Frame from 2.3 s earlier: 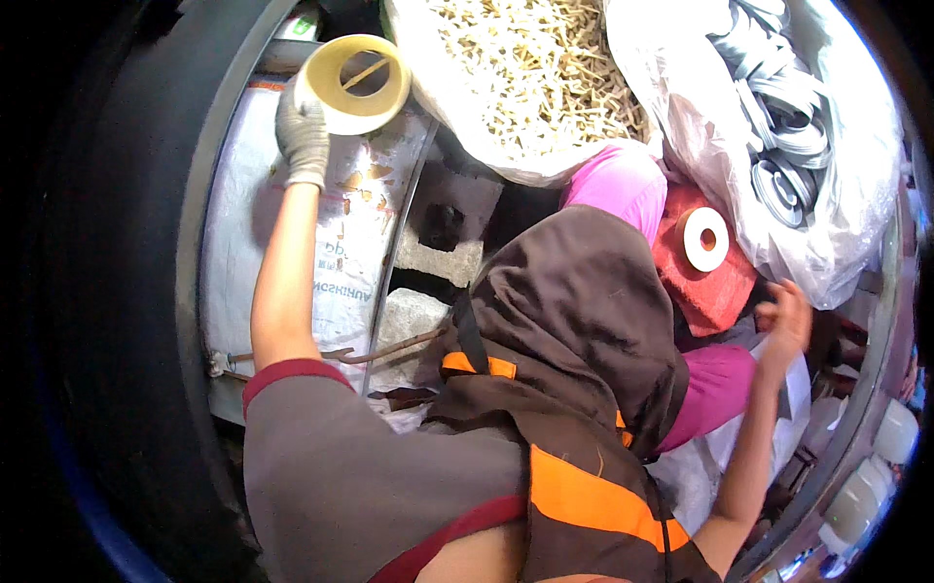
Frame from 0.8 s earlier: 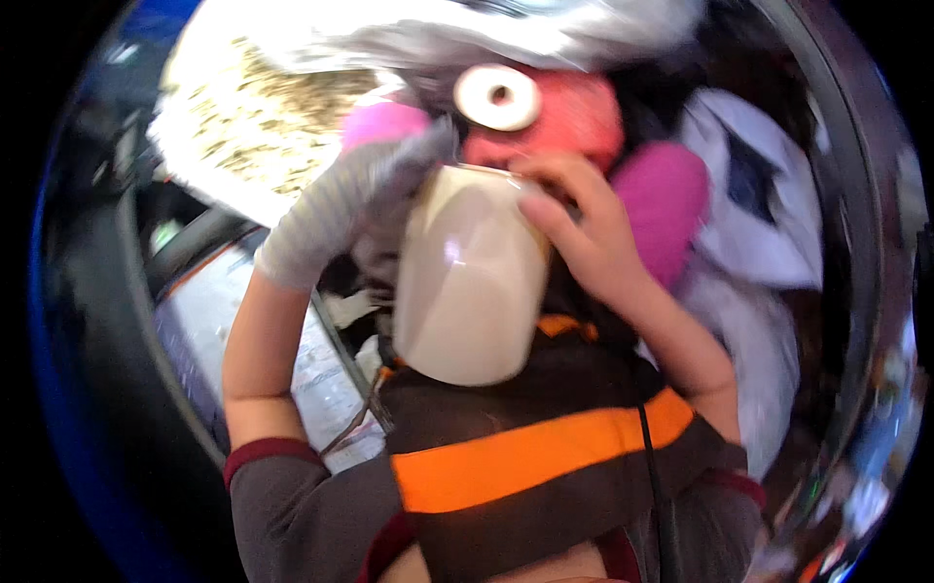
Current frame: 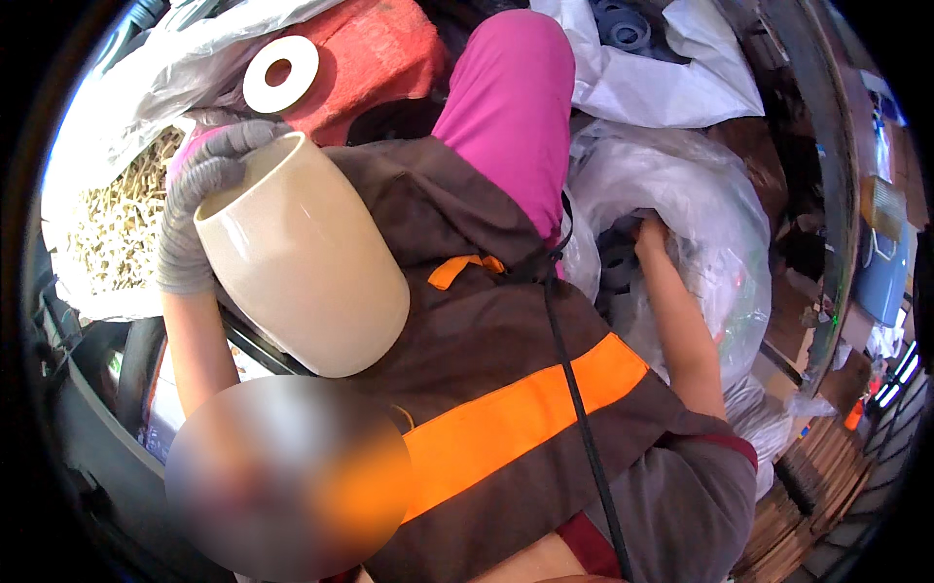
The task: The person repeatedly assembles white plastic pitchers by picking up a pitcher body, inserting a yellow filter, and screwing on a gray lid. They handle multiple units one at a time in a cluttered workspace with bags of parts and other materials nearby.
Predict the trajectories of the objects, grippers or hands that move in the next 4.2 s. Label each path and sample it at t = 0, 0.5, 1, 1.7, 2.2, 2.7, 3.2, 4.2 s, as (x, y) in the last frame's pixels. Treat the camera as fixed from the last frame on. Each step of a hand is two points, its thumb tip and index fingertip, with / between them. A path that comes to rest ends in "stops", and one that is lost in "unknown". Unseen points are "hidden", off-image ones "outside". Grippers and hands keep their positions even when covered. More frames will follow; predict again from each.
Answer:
cream pitcher body: (304, 255) (362, 266) (315, 295) (358, 232) (389, 226) (378, 253) (385, 254) (381, 261)
gray spout lid with handle: hidden (649, 170) (372, 94) (321, 47) (329, 73) (376, 33) (377, 84) (392, 88)
left hand: (230, 167)/(275, 134) (398, 159)/(459, 84) (305, 191)/(356, 134) (258, 125)/(297, 104) (250, 106)/(328, 81) (248, 123)/(370, 114) (263, 126)/(376, 118) (266, 128)/(366, 116)
right hand: (646, 206)/(650, 208) (577, 18)/(580, 53) outside outside/(400, 23) (385, 18)/(387, 35) (449, 2)/(438, 26) (445, 45)/(436, 60) (457, 56)/(448, 69)

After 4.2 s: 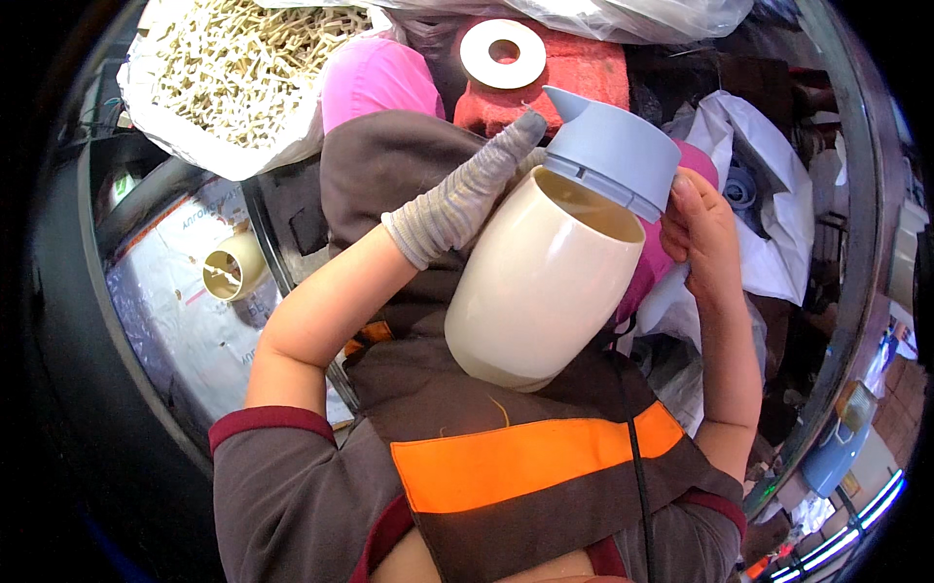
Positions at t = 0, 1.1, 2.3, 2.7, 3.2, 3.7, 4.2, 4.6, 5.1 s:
cream pitcher body: (543, 281) (545, 307) (565, 81) (571, 80) (614, 142) (561, 133) (357, 83) (347, 59) (406, 44)
gray spout lid with handle: (613, 154) (617, 201) (579, 32) outside (684, 48) (493, 50) (218, 107) (218, 124) (271, 104)
white ring-shaped block: (504, 52) (504, 52) outside hidden outside (504, 37) stops
gray round base cap: hidden hidden hidden hidden hidden hidden hidden outside (559, 3)
left hand: (537, 110)/(594, 164) (584, 153)/(608, 175) (650, 9)/outside unknown
right hand: (679, 177)/(656, 173) (684, 212)/(650, 229) (630, 84)/(649, 79) (633, 82)/(648, 72) (738, 110)/(722, 120) (601, 18)/(604, 38) outside outside (563, 32)/outside

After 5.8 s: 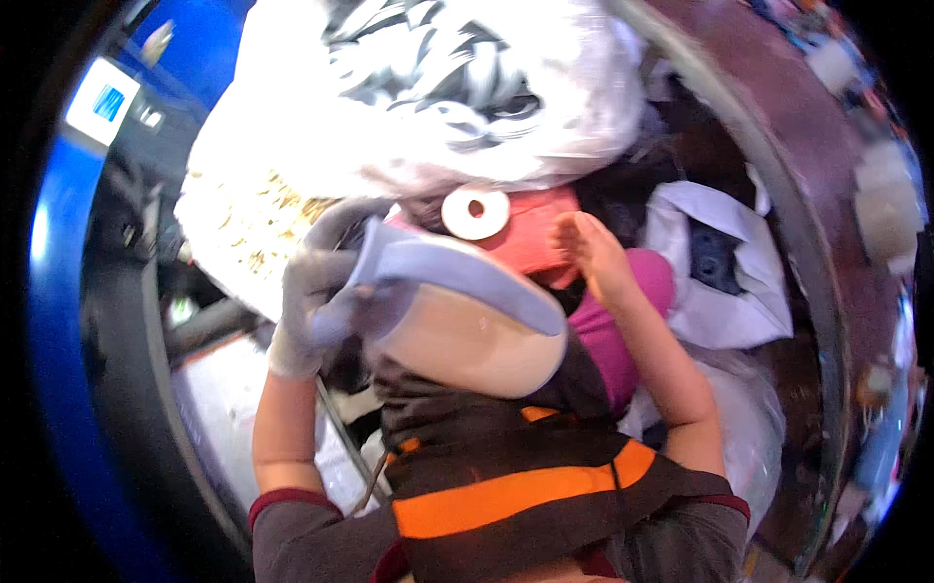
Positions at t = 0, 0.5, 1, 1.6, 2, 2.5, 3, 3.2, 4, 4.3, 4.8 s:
cream pitcher body: (474, 335) (862, 220) hidden hidden hidden hidden hidden hidden hidden hidden hidden
cream pitcher body: (285, 401) (285, 401) (290, 406) (372, 408) (476, 400) (479, 416) (464, 411) (481, 394) (514, 370) (511, 367) (498, 401)
gray spout lid with handle: hidden hidden hidden hidden hidden hidden hidden hidden hidden (673, 420) (479, 302)
cream plastic sprue: hidden hidden (284, 413) (341, 381) (440, 325) (468, 315) hidden hidden hidden hidden hidden
left hand: (386, 293)/(391, 268) (295, 236)/(290, 227) (281, 400)/(270, 392) (344, 344)/(366, 310) (474, 390)/(476, 334) (496, 392)/(464, 370) (415, 359)/(399, 346) (335, 229)/(336, 218) (463, 287)/(488, 295) (498, 290)/(525, 283) (498, 324)/(518, 275)
right hand: (566, 222)/(540, 238) (874, 245)/(864, 238) unknown

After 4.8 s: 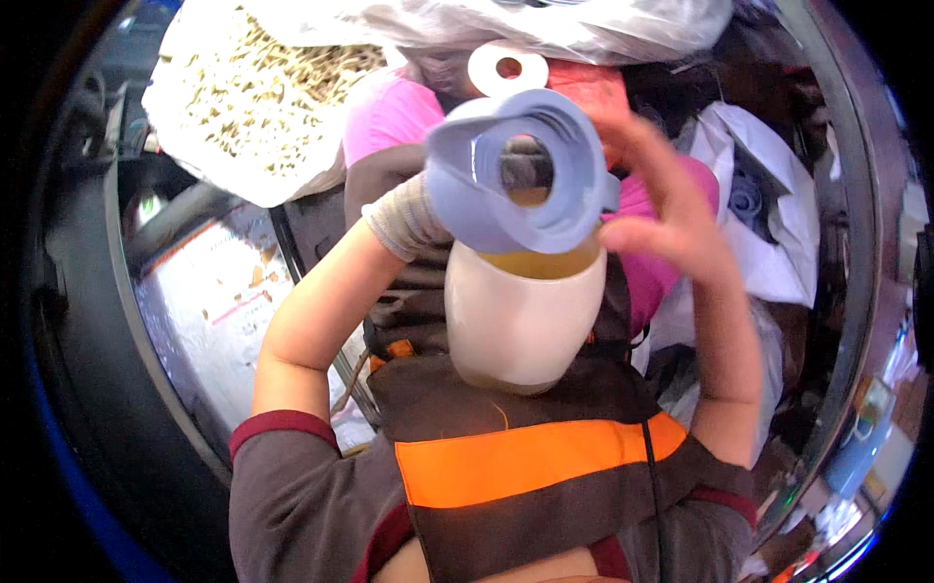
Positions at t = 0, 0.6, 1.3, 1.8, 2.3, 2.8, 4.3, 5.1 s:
cream pitcher body: (522, 309) (525, 287) (527, 310) (540, 317) (588, 120) (560, 106) (532, 162) (363, 177)
gray spout lid with handle: (518, 172) (575, 149) (558, 195) (589, 209) (623, 56) (573, 55) (455, 91) (254, 166)
white ring-shaped block: (508, 69) (508, 69) (508, 69) (505, 64) outside (596, 0) (498, 56) (498, 56)
left hand: (537, 205)/(570, 147) (483, 120)/(554, 161) (528, 191)/(559, 181) (526, 87)/(532, 71) outside (624, 22)/outside (488, 68)/(478, 72) (234, 142)/(261, 131)
right hand: (601, 236)/(586, 125) (651, 164)/(630, 155) (624, 208)/(619, 186) (658, 219)/(661, 256) (672, 110)/(666, 85) (632, 115)/(651, 96) (538, 37)/(532, 51) (517, 18)/outside

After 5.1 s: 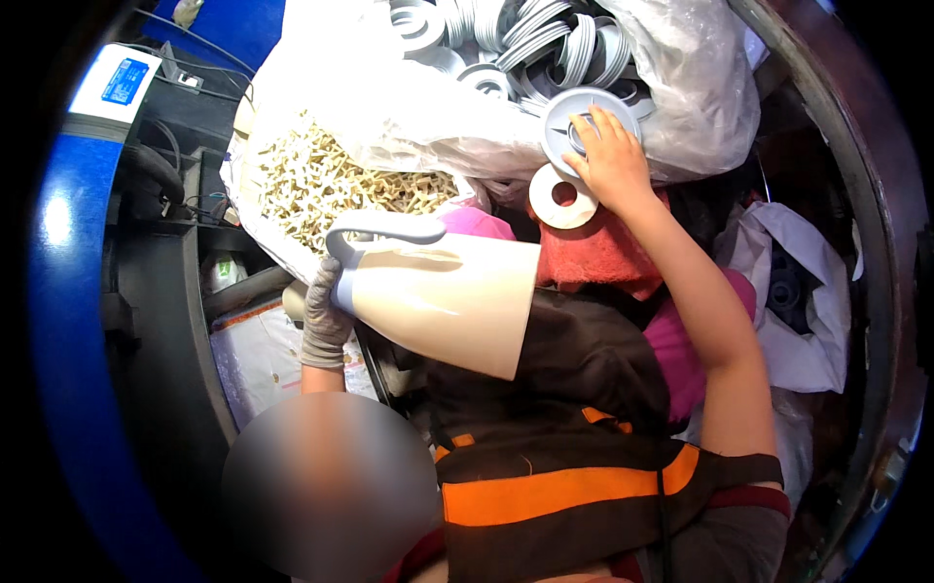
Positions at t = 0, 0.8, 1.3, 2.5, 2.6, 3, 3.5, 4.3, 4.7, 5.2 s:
cream pitcher body: (445, 303) (474, 294) (524, 369) hidden hidden hidden hidden hidden hidden hidden
cream pitcher body: (296, 302) (296, 302) (296, 302) (285, 308) (306, 310) (265, 348) (536, 320) (552, 422) (574, 411) (598, 419)
gray spout lid with handle: (347, 280) (381, 292) (414, 303) hidden hidden hidden hidden hidden hidden hidden
gray round base cap: (590, 131) (579, 310) hidden hidden hidden hidden hidden hidden hidden hidden
cream plastic sprue: hidden hidden hidden hidden hidden hidden (481, 282) (544, 205) (571, 172) (571, 172)
left hand: (330, 258)/(353, 246) (365, 262)/(396, 250) (430, 311)/(437, 281) (319, 304)/(304, 294) (290, 314)/(281, 308) (257, 326)/(240, 301) (455, 328)/(437, 299) (288, 214)/(289, 204) (524, 296)/(544, 313) (564, 312)/(587, 318)
right hand: (579, 146)/(582, 108) (577, 338)/(583, 271) (641, 263)/(613, 262) (775, 165)/(770, 140) (756, 173)/(749, 147) (455, 300)/(450, 230) (571, 316)/(532, 319) (605, 413)/(611, 407) (721, 366)/(712, 370) (668, 471)/(674, 465)

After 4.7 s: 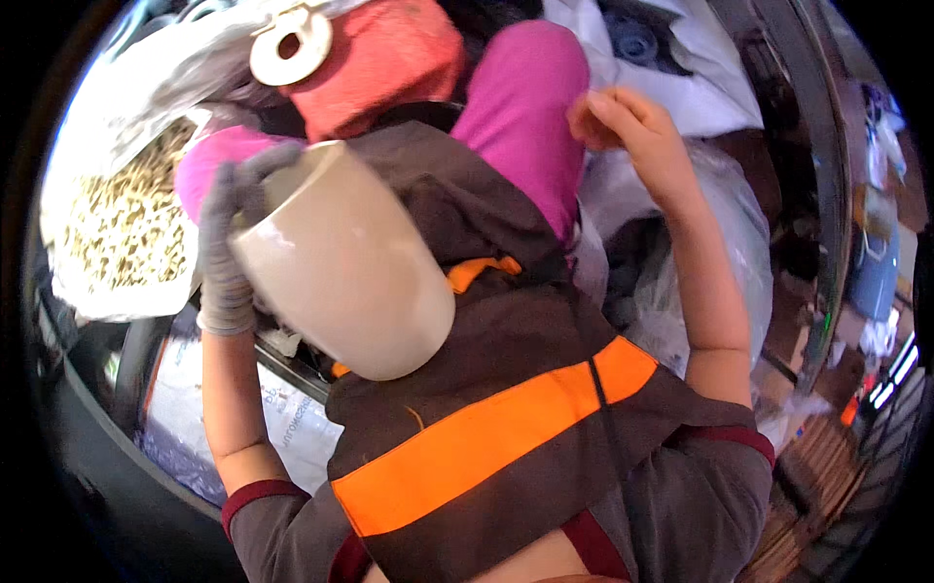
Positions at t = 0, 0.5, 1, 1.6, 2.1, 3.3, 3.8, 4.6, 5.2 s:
cream pitcher body: (344, 262) (370, 257) (367, 272) (328, 288) (358, 275) (372, 291) (376, 297) (318, 35) (313, 35)
gray spout lid with handle: hidden hidden (614, 135) (390, 143) (319, 129) (333, 159) (327, 173) outside outside
white ring-shaped block: (290, 47) (290, 47) (290, 47) (290, 47) (290, 47) (290, 47) (290, 47) (180, 3) outside
left hand: (244, 166)/(290, 169) (289, 150)/(344, 142) (326, 123)/(388, 104) (248, 164)/(311, 130) (227, 149)/(304, 118) (285, 195)/(329, 146) (305, 210)/(331, 150) unknown
right hand: (581, 125)/(573, 137) (602, 283)/(605, 275) (671, 196)/(654, 133) (405, 198)/(397, 114) (369, 77)/(362, 81) (387, 113)/(371, 95) (384, 120)/(375, 123) outside outside

